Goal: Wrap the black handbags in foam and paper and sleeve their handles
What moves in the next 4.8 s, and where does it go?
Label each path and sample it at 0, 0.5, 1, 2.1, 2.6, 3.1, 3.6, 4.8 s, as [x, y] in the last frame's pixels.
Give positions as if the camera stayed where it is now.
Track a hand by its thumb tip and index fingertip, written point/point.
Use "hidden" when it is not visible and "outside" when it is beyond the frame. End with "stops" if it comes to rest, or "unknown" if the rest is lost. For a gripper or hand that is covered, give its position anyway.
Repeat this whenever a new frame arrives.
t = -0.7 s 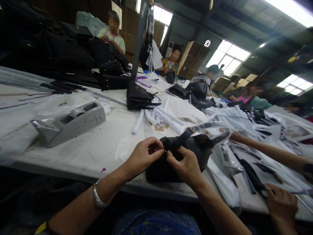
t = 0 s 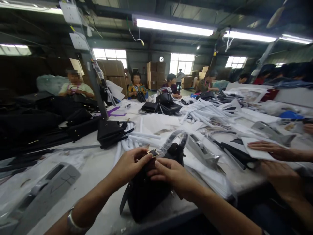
black handbag: [153, 185] [163, 191] [173, 201] [180, 211] [177, 205] [181, 205] [179, 199] [172, 183]
long clear handle sleeve: [175, 137] [174, 134] [172, 133] [182, 136] [179, 132] [186, 138] [179, 146] [170, 152]
left hand: [152, 154]/[153, 154] [159, 158]/[157, 161] [170, 163]/[168, 161] [178, 163]/[175, 165] [172, 144]/[170, 153] [176, 166]/[175, 171] [164, 191]/[161, 176] [163, 187]/[167, 185]
right hand: [155, 161]/[147, 162] [172, 140]/[165, 145] [179, 131]/[171, 138] [183, 179]/[168, 153] [168, 177]/[155, 180] [160, 197]/[157, 196] [161, 199]/[154, 194] [171, 129]/[168, 132]

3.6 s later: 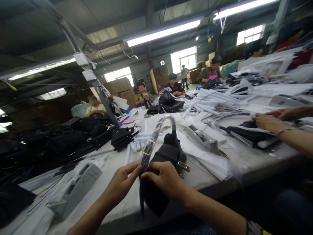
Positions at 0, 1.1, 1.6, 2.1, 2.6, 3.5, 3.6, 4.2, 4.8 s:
black handbag: [163, 175] [164, 167] [161, 167] [161, 167] [161, 167] [162, 170] [162, 170] [157, 169] [157, 168]
long clear handle sleeve: [156, 133] [153, 139] stops
short clear plastic sleeve: hidden hidden hidden [116, 178] outside [142, 227] [144, 224] [136, 228] [127, 232]
left hand: [144, 166]/[148, 159] [147, 165]/[152, 165] [117, 176]/[114, 177] [117, 175]/[120, 175] [150, 230]/[152, 225] [131, 231]/[135, 228] [136, 221]/[140, 219] [115, 175]/[114, 177] [127, 233]/[124, 229]
right hand: [143, 172]/[140, 170] [161, 123]/[162, 127] unknown

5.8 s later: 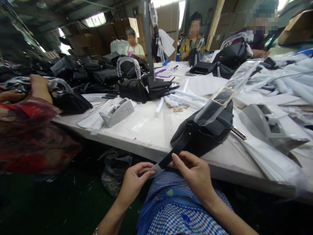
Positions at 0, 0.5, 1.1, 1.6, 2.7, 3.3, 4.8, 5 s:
black handbag: [203, 133] [202, 132] [202, 133] [202, 133] [205, 125] [204, 122] [201, 137] [206, 135]
short clear plastic sleeve: [156, 170] [158, 169] [156, 171] [157, 173] [171, 153] [174, 151] [183, 149] [192, 148]
left hand: [155, 172]/[155, 167] [157, 171]/[157, 166] [155, 171]/[156, 167] [156, 173]/[155, 169] [178, 140]/[177, 138] [173, 149]/[175, 145] [187, 154]/[179, 149] [197, 155]/[188, 151]
right hand: [172, 156]/[173, 162] [172, 156]/[171, 161] [175, 157]/[174, 159] [174, 157]/[173, 162] [179, 144]/[177, 150] [179, 139]/[178, 150] [264, 136]/[249, 141] [298, 126]/[294, 131]

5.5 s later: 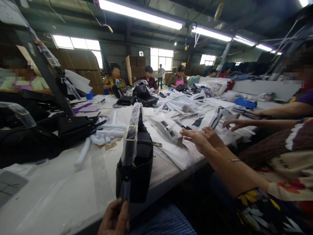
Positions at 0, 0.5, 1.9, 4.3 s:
black handbag: [135, 166] hidden [137, 160] [108, 159]
short clear plastic sleeve: [125, 195] hidden [124, 208] hidden
right hand: [182, 129]/[180, 134] [178, 150]/[177, 151] [126, 197]/[117, 201] [174, 185]/[169, 175]

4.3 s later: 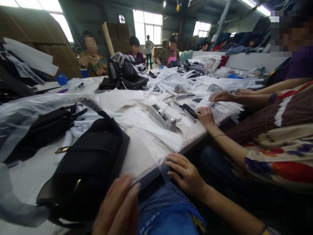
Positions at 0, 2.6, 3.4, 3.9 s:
right hand: [170, 171]/[164, 162] [179, 148]/[178, 135] [120, 178]/[126, 149] [112, 198]/[111, 188]

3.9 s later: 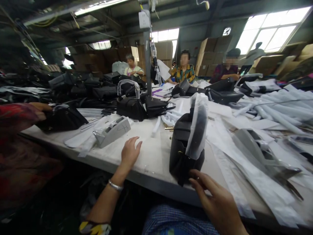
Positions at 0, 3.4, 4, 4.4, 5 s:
black handbag: [187, 149] hidden [191, 143] [190, 143] [190, 139]
short clear plastic sleeve: hidden [159, 122] [160, 194] [161, 202] [183, 174]
left hand: [142, 142]/[141, 139] [164, 116]/[162, 117] [162, 198]/[158, 193] [166, 196]/[163, 190] [184, 160]/[182, 158]

